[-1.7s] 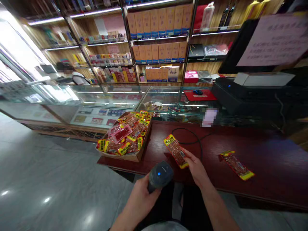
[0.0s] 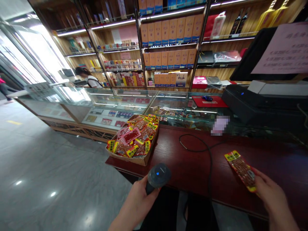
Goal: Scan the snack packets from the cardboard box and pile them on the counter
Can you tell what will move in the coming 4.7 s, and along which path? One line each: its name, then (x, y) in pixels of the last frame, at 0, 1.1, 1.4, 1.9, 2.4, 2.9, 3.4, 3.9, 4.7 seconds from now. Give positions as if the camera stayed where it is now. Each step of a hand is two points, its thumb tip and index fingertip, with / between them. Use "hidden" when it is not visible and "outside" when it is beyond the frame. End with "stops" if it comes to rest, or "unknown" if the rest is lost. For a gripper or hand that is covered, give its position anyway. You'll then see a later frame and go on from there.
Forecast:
gray handheld barcode scanner: (158, 175) (159, 177) (168, 171) (168, 180) (164, 178) (169, 176) (156, 173) (154, 177) (164, 177)
yellow-ended snack packet: hidden (176, 143) (196, 160) (196, 164) (197, 163) (197, 164) (238, 169) (244, 170) (244, 170)
yellow-ended snack packet: hidden hidden hidden hidden hidden hidden hidden (147, 142) (193, 160)
left hand: (157, 188)/(161, 184) (159, 190)/(161, 188) (170, 184)/(168, 184) (167, 191)/(170, 189) (162, 192)/(165, 190) (167, 188)/(170, 188) (155, 184)/(157, 185) (152, 190)/(155, 190) (164, 189)/(168, 187)

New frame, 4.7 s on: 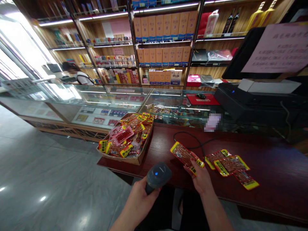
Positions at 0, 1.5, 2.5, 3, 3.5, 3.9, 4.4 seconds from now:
gray handheld barcode scanner: (158, 175) (160, 176) (159, 176) (154, 173) (149, 175) (148, 176) (158, 176)
yellow-ended snack packet: (244, 177) (244, 177) (270, 171) (265, 172) stops
yellow-ended snack packet: (218, 158) (218, 158) (247, 153) (246, 154) stops
yellow-ended snack packet: (231, 165) (231, 165) (264, 158) (261, 159) stops
yellow-ended snack packet: (187, 157) (215, 161) (220, 149) (229, 147) (230, 149) stops
clear slim snack packet: hidden hidden hidden hidden hidden (140, 139) (182, 160)
left hand: (158, 187)/(162, 185) (160, 188)/(163, 186) (158, 186)/(162, 184) (153, 183)/(156, 183) (147, 188)/(150, 186) (147, 189)/(151, 189) (157, 188)/(161, 183)
right hand: (192, 158)/(191, 153) (222, 163)/(229, 159) (238, 153)/(238, 147) (225, 157)/(225, 152) (152, 147)/(150, 142) (143, 139)/(139, 138) (194, 161)/(193, 158)

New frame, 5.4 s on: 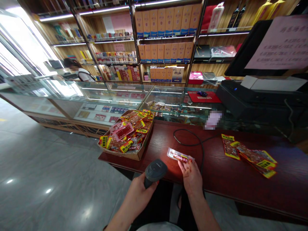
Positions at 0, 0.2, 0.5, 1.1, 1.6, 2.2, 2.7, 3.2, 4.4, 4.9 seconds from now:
gray handheld barcode scanner: (155, 171) (152, 170) (152, 172) (158, 165) (157, 165) (146, 169) (148, 174) (151, 173) (161, 174) (160, 175)
clear slim snack packet: (180, 157) (180, 157) (182, 155) (180, 156) (188, 153) (229, 153) (230, 162) stops
yellow-ended snack packet: hidden hidden hidden hidden hidden hidden (125, 145) (169, 150) (189, 159) (180, 162)
left hand: (155, 182)/(158, 181) (153, 179)/(155, 180) (152, 182)/(154, 182) (158, 175)/(160, 173) (158, 174)/(158, 175) (146, 180)/(147, 182) (147, 187)/(151, 183) (150, 185)/(155, 182) (160, 185)/(164, 183) (158, 188)/(162, 184)
right hand: (191, 160)/(189, 158) (191, 160)/(189, 158) (194, 161)/(191, 158) (189, 159)/(188, 156) (200, 158)/(199, 155) (215, 150)/(243, 149) (130, 149)/(128, 143) (176, 152)/(175, 144) (192, 164)/(194, 153) (185, 167)/(180, 155)

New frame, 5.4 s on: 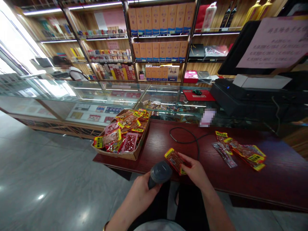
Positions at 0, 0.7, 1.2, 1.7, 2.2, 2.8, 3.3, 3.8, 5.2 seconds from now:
gray handheld barcode scanner: (161, 173) (152, 174) (152, 175) (156, 171) (156, 171) (158, 174) (152, 172) (147, 172) (157, 168)
yellow-ended snack packet: (176, 162) (215, 157) stops
small red snack packet: (130, 142) (130, 142) (153, 147) (179, 157) (179, 157) (220, 150) stops
yellow-ended snack packet: hidden hidden hidden hidden hidden hidden hidden (155, 127) (181, 154)
left hand: (158, 185)/(161, 182) (149, 187)/(153, 184) (148, 187)/(152, 185) (155, 182)/(158, 180) (155, 181)/(157, 178) (152, 185)/(156, 182) (148, 183)/(153, 178) (146, 185)/(151, 179) (157, 178)/(159, 175)
right hand: (182, 164)/(179, 153) (150, 138)/(147, 132) (156, 147)/(154, 145) (182, 161)/(182, 155) (183, 160)/(184, 150) (217, 152)/(227, 147) (167, 132)/(166, 127) (158, 128)/(159, 127) (185, 157)/(186, 156)

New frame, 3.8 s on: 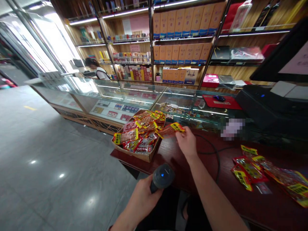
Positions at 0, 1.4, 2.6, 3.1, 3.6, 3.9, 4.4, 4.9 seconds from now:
gray handheld barcode scanner: (163, 177) (173, 175) hidden hidden (159, 160) (155, 168) (160, 166) (177, 171)
yellow-ended snack packet: (170, 130) (196, 163) (241, 163) stops
clear slim snack packet: hidden hidden hidden hidden hidden (144, 140) (177, 143) (194, 150)
left hand: (160, 190)/(166, 185) (173, 186)/(175, 183) unknown
right hand: (177, 132)/(177, 131) (204, 168)/(204, 167) unknown

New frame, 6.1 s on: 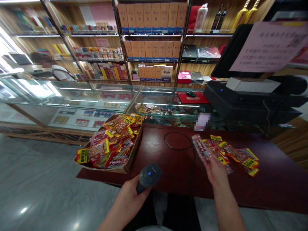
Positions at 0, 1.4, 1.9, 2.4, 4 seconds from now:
gray handheld barcode scanner: (150, 176) (143, 182) (143, 183) (145, 181) (149, 179)
clear slim snack packet: (202, 148) (231, 151) stops
clear slim snack packet: hidden (126, 147) (131, 146) (153, 151) (214, 157)
left hand: (148, 188)/(151, 185) (138, 198)/(145, 192) (140, 196)/(146, 191) (142, 195)/(147, 190) (147, 191)/(150, 189)
right hand: (205, 155)/(205, 149) (125, 147)/(128, 146) (140, 143)/(138, 133) (162, 152)/(164, 147) (215, 158)/(225, 152)

